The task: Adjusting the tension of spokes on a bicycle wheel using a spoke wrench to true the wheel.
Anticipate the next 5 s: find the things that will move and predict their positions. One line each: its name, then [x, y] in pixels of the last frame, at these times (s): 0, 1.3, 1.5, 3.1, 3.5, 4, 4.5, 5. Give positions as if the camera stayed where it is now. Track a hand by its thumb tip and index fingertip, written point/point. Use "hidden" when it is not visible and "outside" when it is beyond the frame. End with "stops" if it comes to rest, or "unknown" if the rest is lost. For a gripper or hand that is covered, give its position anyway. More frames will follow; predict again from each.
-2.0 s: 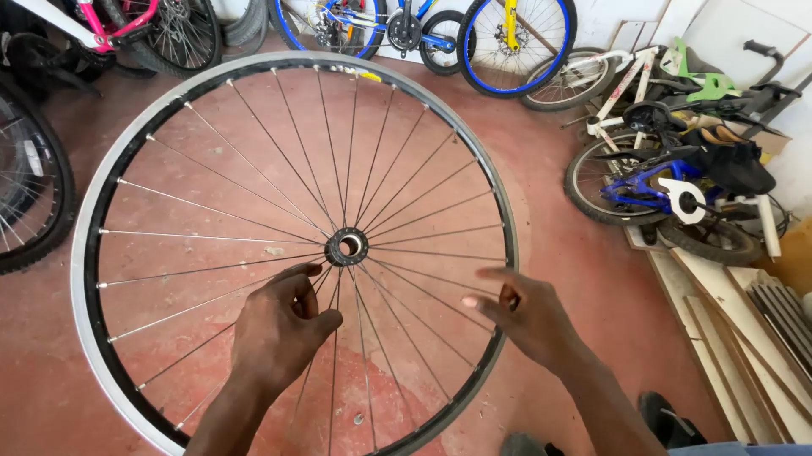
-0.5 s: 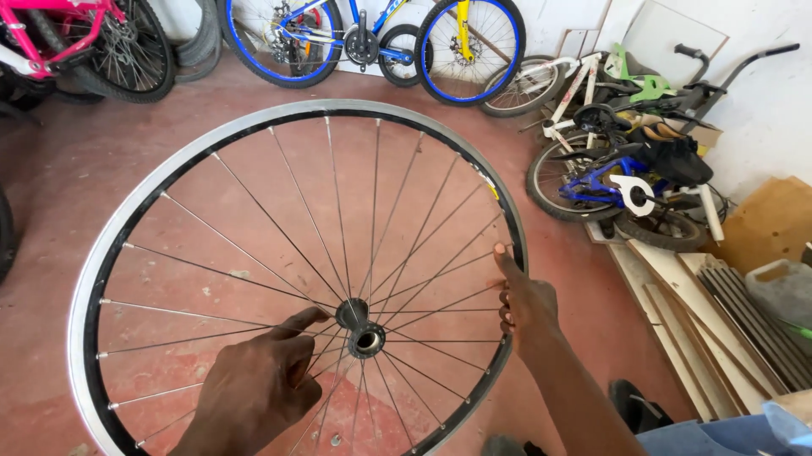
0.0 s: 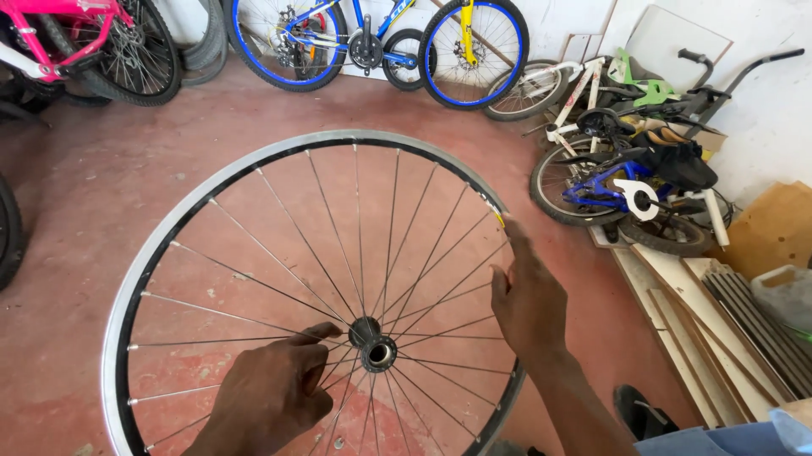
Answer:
tireless spoked bicycle wheel: [349, 329] [380, 364] [379, 366] [400, 351] [385, 313] [341, 263] [258, 246] [227, 244]
small round spoke wrench: hidden hidden hidden hidden hidden [346, 405] [360, 392] [372, 380]
left hand: [314, 401]/[295, 398] [324, 421]/[325, 414] [324, 424]/[328, 414] outside [351, 370]/[343, 348] [322, 347]/[304, 353] [309, 311]/[290, 339] [298, 308]/[274, 344]
right hand: [500, 276]/[508, 220] [421, 241]/[457, 234] [417, 241]/[447, 236] [244, 327]/[259, 283] [234, 321]/[240, 285] [325, 406]/[326, 397] [264, 447]/[301, 429] [314, 422]/[330, 397]

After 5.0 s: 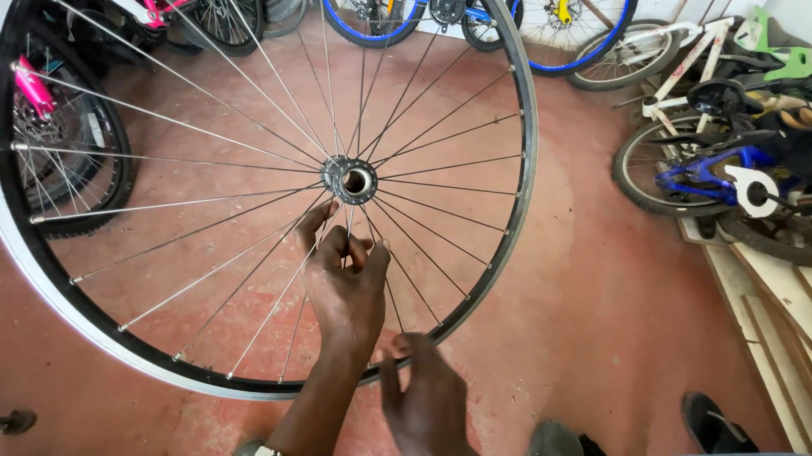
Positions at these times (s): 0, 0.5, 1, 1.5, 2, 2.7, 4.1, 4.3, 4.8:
tireless spoked bicycle wheel: [324, 177] [320, 184] [327, 187] [376, 204] [438, 215] [520, 210] [486, 347] stops
small round spoke wrench: [441, 332] [452, 324] [481, 298] [467, 308] [491, 294] [475, 278] [494, 235] [476, 235] [456, 228]
left hand: [384, 249]/[362, 280] [378, 254]/[358, 275] [384, 249]/[359, 270] [390, 263]/[370, 274] [325, 243]/[280, 232] [339, 251]/[366, 287] [401, 250]/[366, 285] stops
right hand: [384, 362]/[401, 341] [427, 325]/[432, 326] [479, 292]/[475, 274] [439, 300]/[439, 298] [464, 278]/[466, 284] [452, 276]/[461, 273] [470, 223]/[475, 228] [459, 233]/[455, 220] [468, 224]/[452, 217]

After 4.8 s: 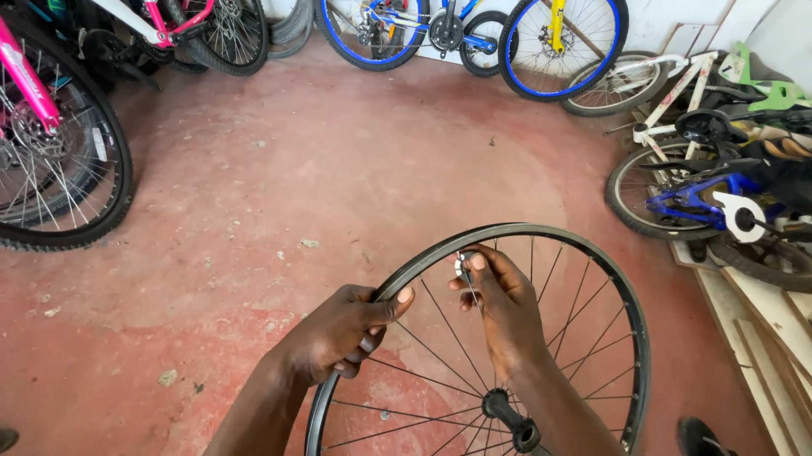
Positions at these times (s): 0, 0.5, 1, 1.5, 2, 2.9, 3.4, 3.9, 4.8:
tireless spoked bicycle wheel: [495, 395] [488, 391] [483, 391] [472, 387] [480, 384] [476, 390] [458, 384] [463, 378] [481, 376]
small round spoke wrench: [464, 265] [464, 265] [461, 268] [459, 267] [463, 263] [464, 277] [441, 268] [447, 258] [434, 251]
left hand: [411, 287]/[373, 323] [410, 285]/[373, 323] [413, 289]/[376, 325] [411, 289]/[378, 324] [416, 290]/[381, 325] [411, 298]/[372, 327] [406, 274]/[374, 290] [409, 258]/[381, 302] [394, 258]/[381, 304]
right hand: [477, 262]/[461, 254] [463, 275]/[469, 253] [468, 270]/[472, 261] [455, 285]/[468, 272] [448, 284]/[467, 262] [473, 265]/[450, 271] [453, 259]/[436, 261] [427, 267]/[448, 244] [426, 259]/[436, 245]

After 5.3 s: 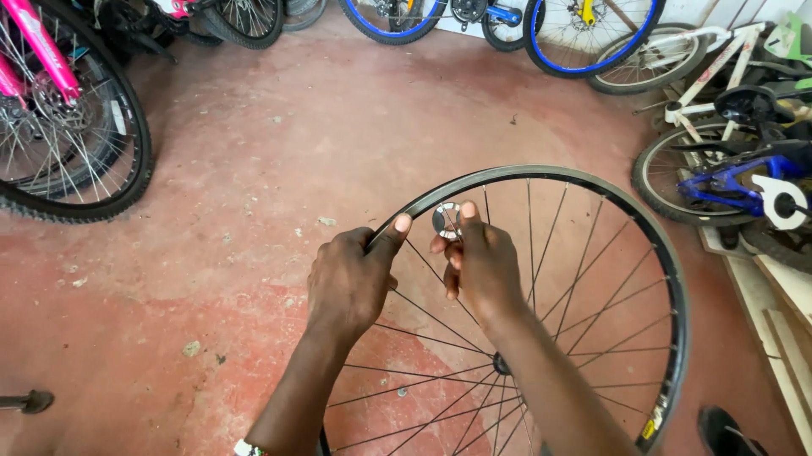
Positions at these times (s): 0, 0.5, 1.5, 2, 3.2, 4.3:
tireless spoked bicycle wheel: [505, 352] [480, 354] [474, 338] [484, 357] [482, 342] [483, 338]
right hand: [472, 204]/[440, 248] [429, 234]/[458, 217] [423, 224]/[440, 210] [463, 208]/[439, 233] [458, 202]/[455, 207] [429, 221]/[449, 205]

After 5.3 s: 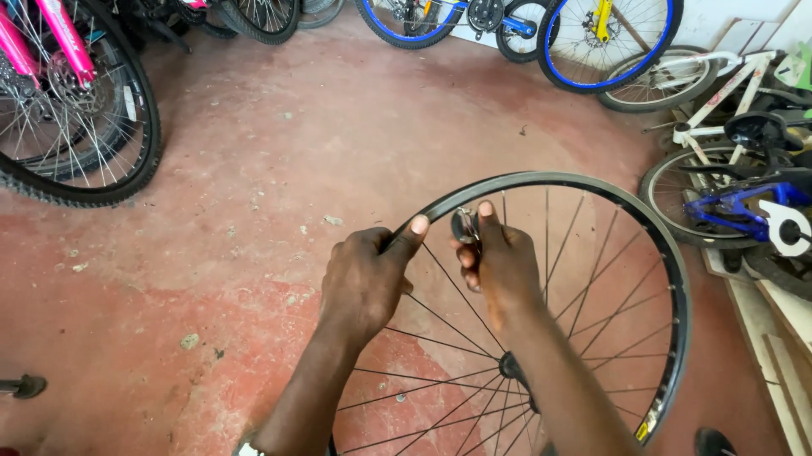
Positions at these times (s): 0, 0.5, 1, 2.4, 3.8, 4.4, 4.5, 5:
tireless spoked bicycle wheel: [513, 355] [483, 351] [467, 345] [462, 358] [453, 349] [443, 349] [445, 351] [451, 347]
small round spoke wrench: [466, 225] [458, 224] [472, 210] [506, 209] [508, 208] [532, 207] [529, 209] [525, 200]
left hand: [424, 226]/[411, 275] [422, 224]/[405, 273] [421, 230]/[396, 238] [496, 392]/[489, 375] [488, 383]/[484, 360] [489, 378]/[477, 360] [491, 379]/[480, 361] [499, 380]/[484, 365]
right hand: [485, 206]/[460, 250] [452, 228]/[451, 222] [492, 198]/[460, 211] [519, 203]/[511, 203] [528, 200]/[501, 212] [536, 210]/[513, 240] [529, 213]/[509, 224] [535, 203]/[511, 200]

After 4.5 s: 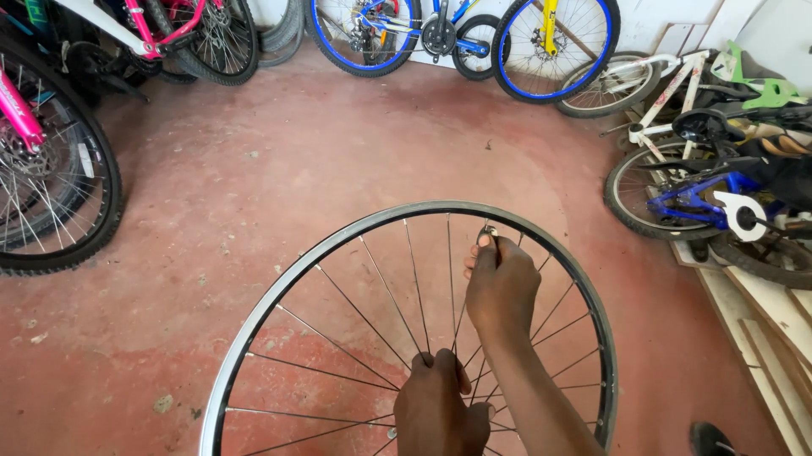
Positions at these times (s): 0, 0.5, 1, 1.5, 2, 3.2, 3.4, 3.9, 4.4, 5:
tireless spoked bicycle wheel: [425, 386] [430, 383] [425, 384] [416, 383] [417, 377] [400, 371] [402, 370] [400, 362] stops
small round spoke wrench: [487, 237] [482, 230] [483, 232] [493, 236] [489, 229] [476, 228] [479, 229] [467, 216] [474, 216] [461, 208]
left hand: [474, 410]/[460, 393] [481, 411]/[464, 397] [475, 413]/[464, 401] [462, 412]/[454, 398] [460, 407]/[454, 393] [441, 394]/[443, 379] [449, 396]/[447, 378] [453, 385]/[445, 373] stops
right hand: [487, 241]/[471, 253] [491, 232]/[469, 230] [502, 226]/[481, 235] [496, 235]/[489, 236] [503, 222]/[473, 222] [491, 224]/[474, 224] [486, 229]/[485, 230] [476, 222]/[455, 211] [463, 220]/[453, 215] [454, 221]/[451, 202]

